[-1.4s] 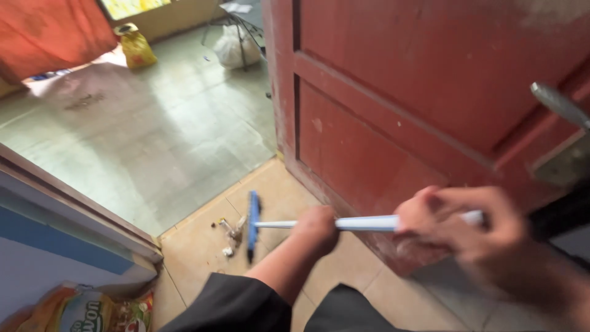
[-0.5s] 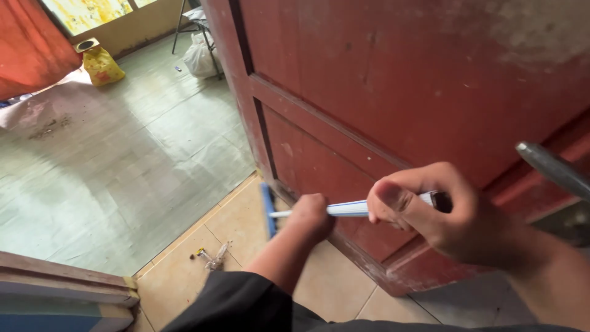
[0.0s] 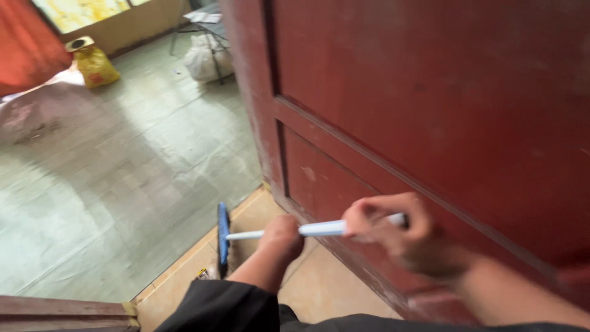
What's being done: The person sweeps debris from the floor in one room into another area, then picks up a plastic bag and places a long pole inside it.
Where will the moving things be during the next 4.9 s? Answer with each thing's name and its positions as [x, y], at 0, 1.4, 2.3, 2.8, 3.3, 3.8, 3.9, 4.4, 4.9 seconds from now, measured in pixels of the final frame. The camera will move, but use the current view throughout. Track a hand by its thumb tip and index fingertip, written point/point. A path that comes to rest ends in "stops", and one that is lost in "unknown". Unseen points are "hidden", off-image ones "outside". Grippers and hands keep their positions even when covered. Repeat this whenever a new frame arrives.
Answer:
blue broom with pale handle: [258, 234] outside outside outside outside outside outside [154, 228] [169, 144]
left hand: [297, 232]/[297, 233] [214, 294]/[213, 293] [245, 311]/[241, 315] [213, 265]/[216, 270] [245, 316]/[240, 322] [218, 276]/[210, 281] [225, 278]/[217, 282] [190, 182]/[189, 191] [188, 170]/[190, 177]
right hand: [362, 210]/[357, 236] [192, 170]/[221, 194] [190, 237]/[238, 229] [197, 220]/[236, 223] [206, 284]/[251, 275] [175, 167]/[224, 173] [180, 173]/[227, 178] [147, 71]/[181, 93] [117, 63]/[165, 64]

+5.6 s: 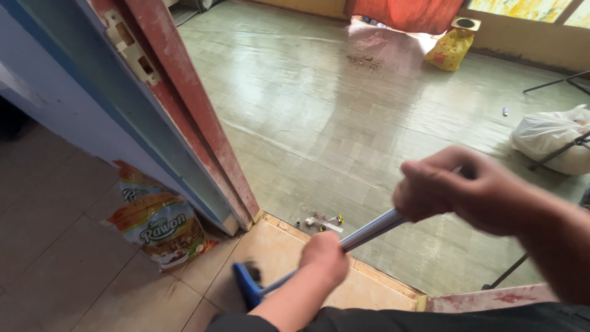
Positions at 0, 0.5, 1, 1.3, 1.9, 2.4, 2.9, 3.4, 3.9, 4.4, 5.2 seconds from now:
blue broom with pale handle: [288, 278] [311, 216] [317, 215] [277, 261] [246, 273] [194, 320] outside outside outside outside outside
left hand: [342, 252]/[336, 252] [366, 205]/[360, 203] [368, 208]/[363, 209] [330, 242]/[326, 241] [314, 254]/[310, 253] [277, 319]/[276, 312] outside outside outside outside outside
right hand: [409, 170]/[443, 208] [488, 112]/[503, 163] [460, 148]/[463, 182] [425, 170]/[430, 202] [361, 212]/[369, 242] outside outside outside outside unknown

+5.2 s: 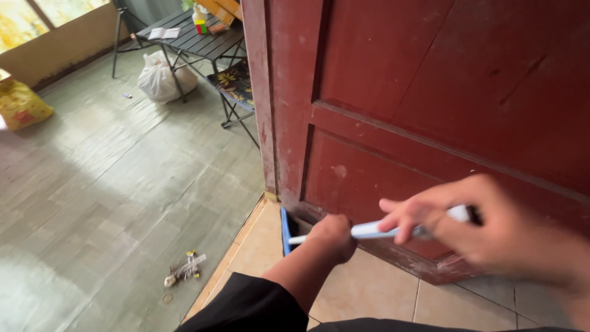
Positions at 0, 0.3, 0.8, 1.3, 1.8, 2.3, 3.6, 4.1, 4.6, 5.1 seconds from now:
blue broom with pale handle: [360, 231] [223, 229] [276, 191] [289, 152] [267, 144] [212, 136] [187, 143] [183, 134] [64, 135] [54, 213]
left hand: [348, 239]/[346, 238] [272, 235]/[272, 235] [285, 201]/[285, 201] [293, 170]/[291, 170] [270, 163]/[270, 162] [256, 155]/[257, 157] [208, 169]/[212, 171] [206, 156]/[204, 158] [145, 143]/[147, 148] [126, 198]/[120, 201]
right hand: [416, 211]/[413, 240] [313, 211]/[310, 234] [286, 179]/[285, 192] [296, 123]/[290, 131] [283, 118]/[272, 119] [256, 86]/[248, 99] [159, 89]/[167, 103] [172, 78]/[177, 95] [86, 24]/[113, 70] [74, 85]/[105, 101]

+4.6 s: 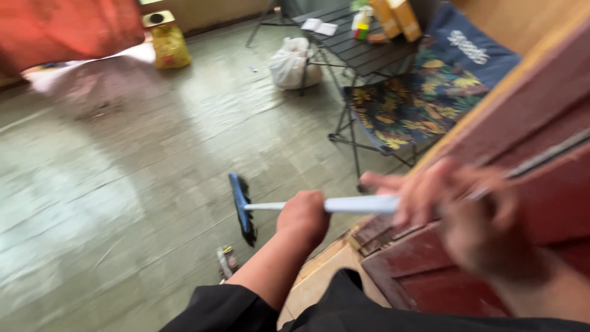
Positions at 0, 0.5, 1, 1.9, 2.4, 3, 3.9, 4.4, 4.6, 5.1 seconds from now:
blue broom with pale handle: [277, 206] [226, 274] [233, 263] [224, 264] [234, 263] [250, 236] [280, 231] [353, 185] [331, 232] [310, 194]
small pile of debris and wrappers: [227, 261] [227, 261] [227, 261] [227, 261] [227, 261] [227, 261] [227, 261] [227, 261] [227, 261] [231, 188]
left hand: [324, 211]/[320, 213] [272, 248]/[263, 245] [270, 224]/[262, 226] [257, 242]/[250, 244] [262, 239]/[257, 241] [284, 206]/[281, 208] [314, 208]/[309, 211] [349, 199]/[342, 198] [329, 246]/[327, 244] [358, 202]/[354, 202]
right hand: [446, 162]/[430, 219] [326, 169]/[342, 193] [311, 122]/[337, 150] [294, 195]/[308, 210] [298, 161]/[323, 175] [314, 113]/[342, 138] [350, 132]/[374, 157] [434, 95]/[422, 138] [370, 196]/[365, 215] [538, 149]/[496, 190]

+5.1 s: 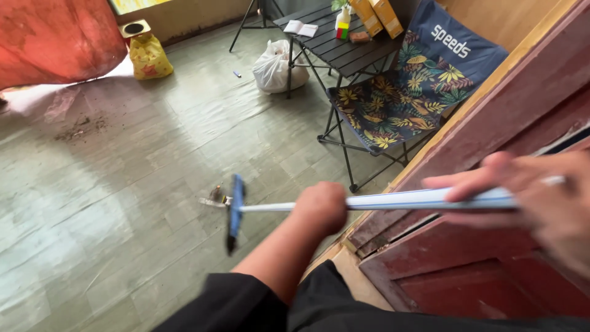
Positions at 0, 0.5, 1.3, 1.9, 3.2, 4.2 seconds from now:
blue broom with pale handle: [290, 207] [291, 205] [335, 144] [325, 137] [291, 113] [180, 89]
small pile of debris and wrappers: [217, 197] [258, 180] [161, 179] stops
left hand: [340, 209]/[336, 209] [318, 216]/[314, 213] [360, 169]/[355, 166] [351, 165]/[348, 163] [287, 136]/[291, 137] [214, 94]/[211, 101]
right hand: [500, 160]/[465, 199] [394, 192]/[380, 202] [438, 122]/[426, 135] [429, 108]/[414, 123] [325, 71]/[317, 88] outside

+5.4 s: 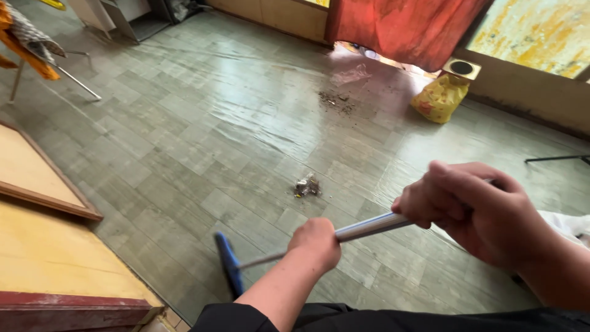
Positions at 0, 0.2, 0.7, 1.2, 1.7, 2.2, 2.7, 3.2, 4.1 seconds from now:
blue broom with pale handle: [279, 255] [297, 252] [229, 255] [233, 224] [105, 277] [102, 245] [195, 176] [117, 222] [2, 266]
left hand: [335, 245]/[330, 243] [349, 243]/[345, 246] [285, 247]/[282, 243] [293, 228]/[294, 230] [186, 261]/[180, 258] [190, 228]/[188, 227] [257, 179]/[260, 183] [185, 214]/[185, 213] [100, 247]/[99, 242]
right hand: [441, 163]/[463, 207] [401, 209]/[400, 232] [360, 181]/[367, 218] [294, 219]/[322, 236] [155, 216]/[181, 249] [172, 145]/[183, 186] [216, 142]/[221, 155] [164, 150]/[164, 165] [13, 200]/[34, 219]

